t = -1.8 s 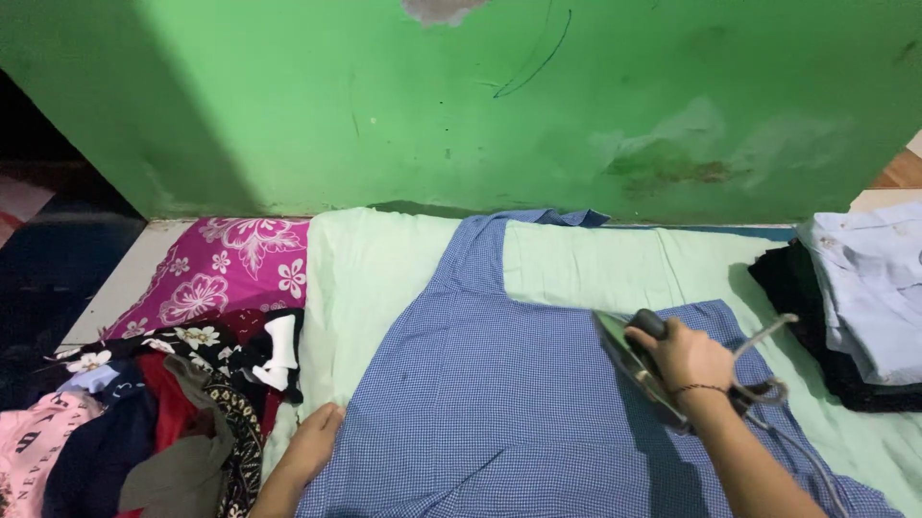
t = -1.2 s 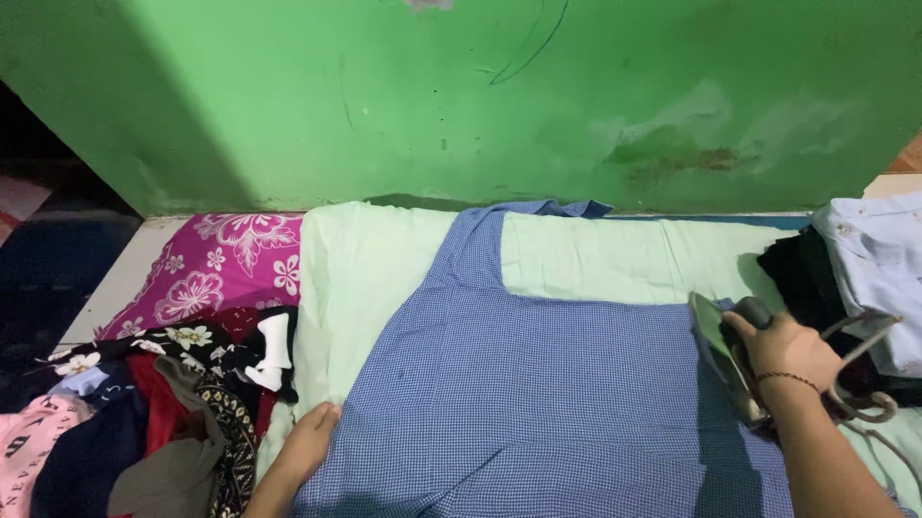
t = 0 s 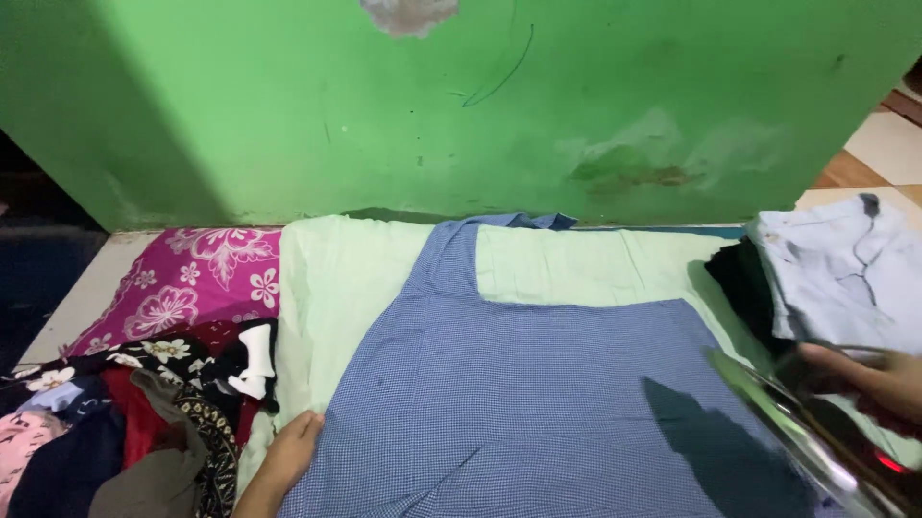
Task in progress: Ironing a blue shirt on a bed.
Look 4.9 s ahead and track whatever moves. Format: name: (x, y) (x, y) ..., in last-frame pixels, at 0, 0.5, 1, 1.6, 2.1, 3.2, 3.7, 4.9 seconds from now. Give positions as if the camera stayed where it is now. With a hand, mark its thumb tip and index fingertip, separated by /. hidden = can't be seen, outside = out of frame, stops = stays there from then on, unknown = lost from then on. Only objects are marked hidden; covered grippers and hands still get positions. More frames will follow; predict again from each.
corded clothes iron: (824, 424) (869, 460) (915, 495) stops
blue checked shirt: (526, 414) (525, 424) (547, 417) (550, 407) (548, 405) (557, 471) (558, 477) (530, 474)
left hand: (322, 415)/(325, 427) (320, 417)/(317, 429) (356, 413)/(328, 416) (389, 294)/(388, 293) (400, 284)/(402, 309) (355, 466)/(360, 462) (363, 495)/(366, 492) (373, 511)/(376, 512)

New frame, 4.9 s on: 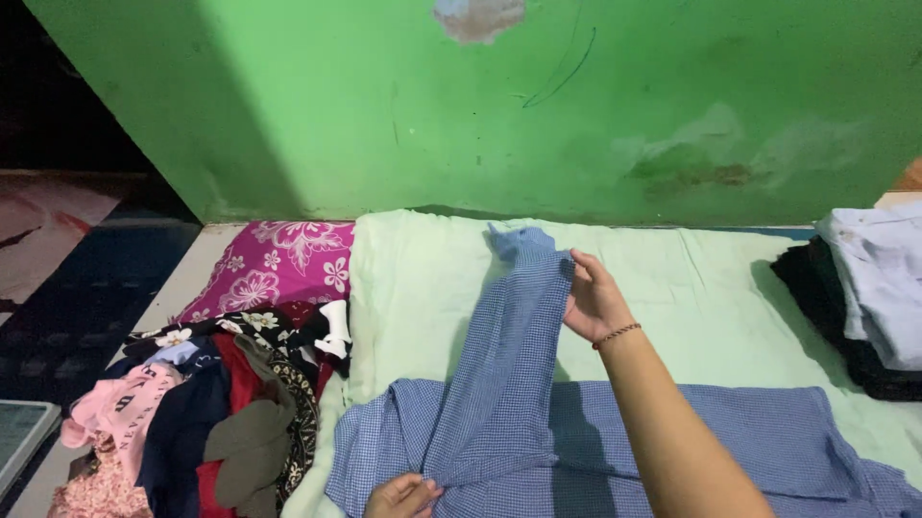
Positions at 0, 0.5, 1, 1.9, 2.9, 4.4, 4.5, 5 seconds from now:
corded clothes iron: outside outside outside outside outside outside outside (824, 486)
blue checked shirt: (583, 453) (608, 471) (615, 486) (603, 472) (601, 474) (585, 463) stops
left hand: (430, 481)/(432, 483) (433, 486)/(441, 478) (413, 466)/(411, 461) (463, 424)/(441, 388) (428, 427)/(397, 391) (445, 509)/(420, 464) (445, 507)/(418, 463) unknown
right hand: (575, 248)/(546, 256) (833, 468)/(783, 434) outside (623, 421)/(642, 382) (876, 479)/(906, 454) outside (904, 512)/outside (833, 445)/(864, 419)

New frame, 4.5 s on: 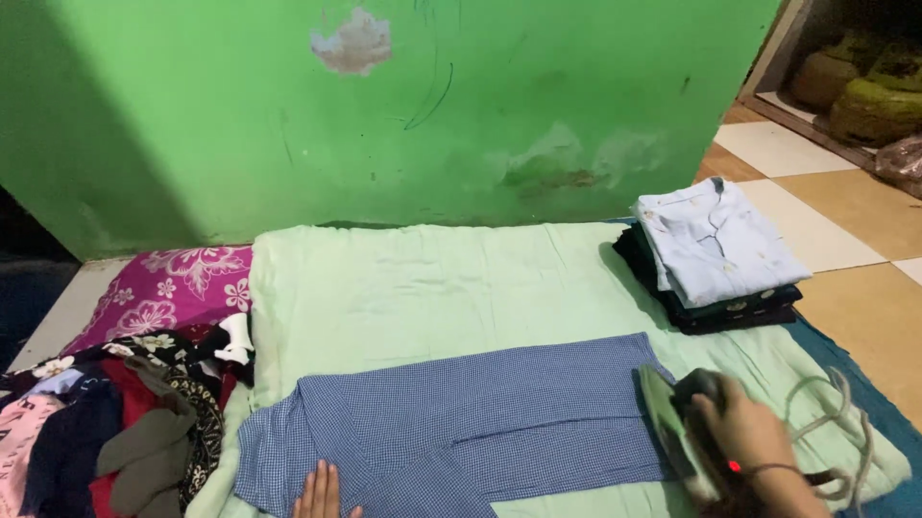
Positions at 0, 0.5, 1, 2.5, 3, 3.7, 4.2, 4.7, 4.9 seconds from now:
corded clothes iron: (697, 436) (651, 388) (648, 378) (594, 394) (590, 441) (550, 401) (534, 376) (538, 422) (539, 439)
right hand: (698, 400)/(718, 383) (650, 362)/(669, 339) (643, 346)/(659, 332) (583, 354)/(596, 335) (589, 415)/(603, 388) (554, 371)/(570, 346) (535, 343)/(552, 320) (539, 392)/(553, 366) (543, 416)/(555, 383)

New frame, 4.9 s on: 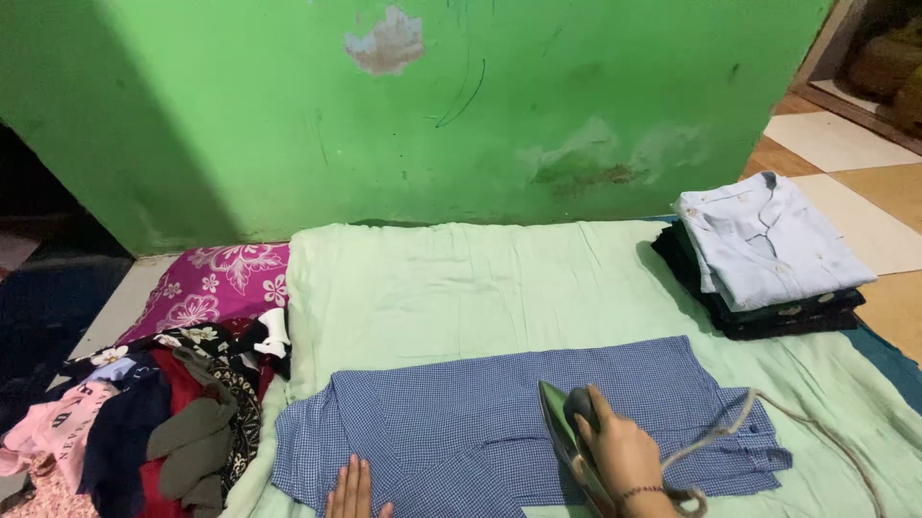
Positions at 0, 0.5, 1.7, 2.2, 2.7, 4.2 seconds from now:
corded clothes iron: (579, 443) (564, 441) (525, 430) (530, 450) (490, 400) (473, 457)
blue checked shirt: (516, 432) (514, 429) (500, 446) (526, 397) (532, 443) (529, 403)
right hand: (578, 419)/(591, 387) (561, 419)/(575, 383) (518, 409)/(521, 372) (531, 443)/(527, 399) (481, 380)/(488, 346) (463, 461)/(451, 420)

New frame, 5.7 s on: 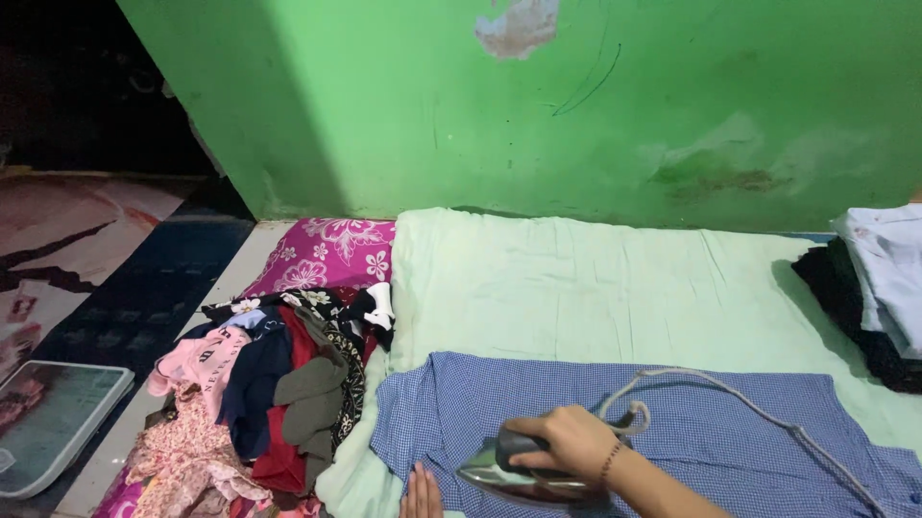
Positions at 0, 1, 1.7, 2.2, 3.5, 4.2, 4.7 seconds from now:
corded clothes iron: (527, 466) (505, 396) (646, 412) (776, 446) outside outside outside
blue checked shirt: (627, 439) (612, 443) (598, 443) (595, 442) (596, 438) (605, 444) (604, 447)
left hand: (453, 485)/(434, 455) (465, 465)/(449, 417) (455, 442)/(437, 404) (454, 442)/(436, 403) (457, 437)/(438, 398) (462, 453)/(460, 413) (461, 457)/(463, 420)
right hand: (524, 415)/(529, 383) (489, 371)/(505, 344) (630, 387)/(651, 360) (765, 407)/(796, 394) outside unknown

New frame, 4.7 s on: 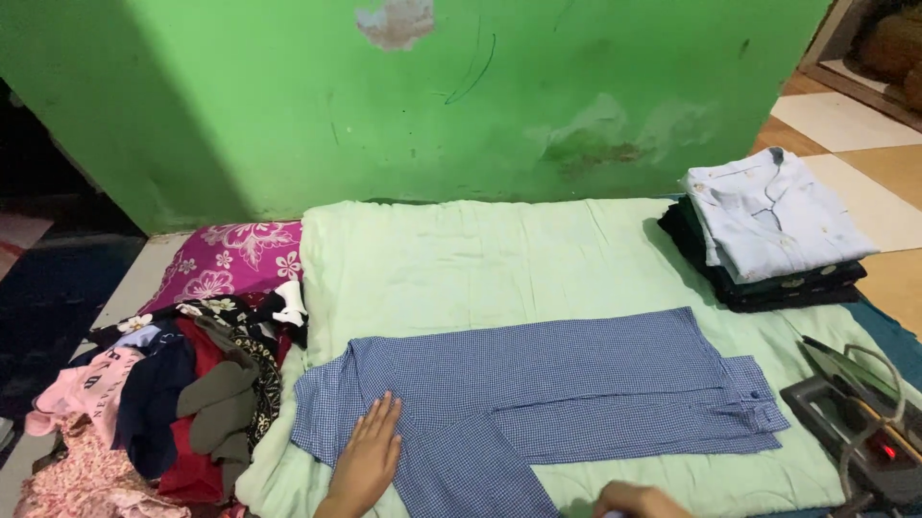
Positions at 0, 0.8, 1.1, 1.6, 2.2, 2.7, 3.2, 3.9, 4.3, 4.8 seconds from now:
left hand: (397, 436)/(396, 401) (386, 429)/(394, 398) (389, 411)/(389, 390) (389, 362)/(381, 367) (445, 353)/(427, 318) (511, 404)/(488, 366) (510, 407)/(487, 371) (505, 388)/(490, 355) (498, 387)/(481, 354) (469, 379)/(439, 349)
right hand: outside/(605, 517) (765, 434)/(762, 419) (754, 351)/(750, 348) (717, 315)/(730, 309) (615, 317)/(627, 290) (520, 397)/(521, 357) (728, 382)/(718, 338) (553, 361)/(553, 330) (515, 379)/(521, 342) (627, 356)/(638, 320)

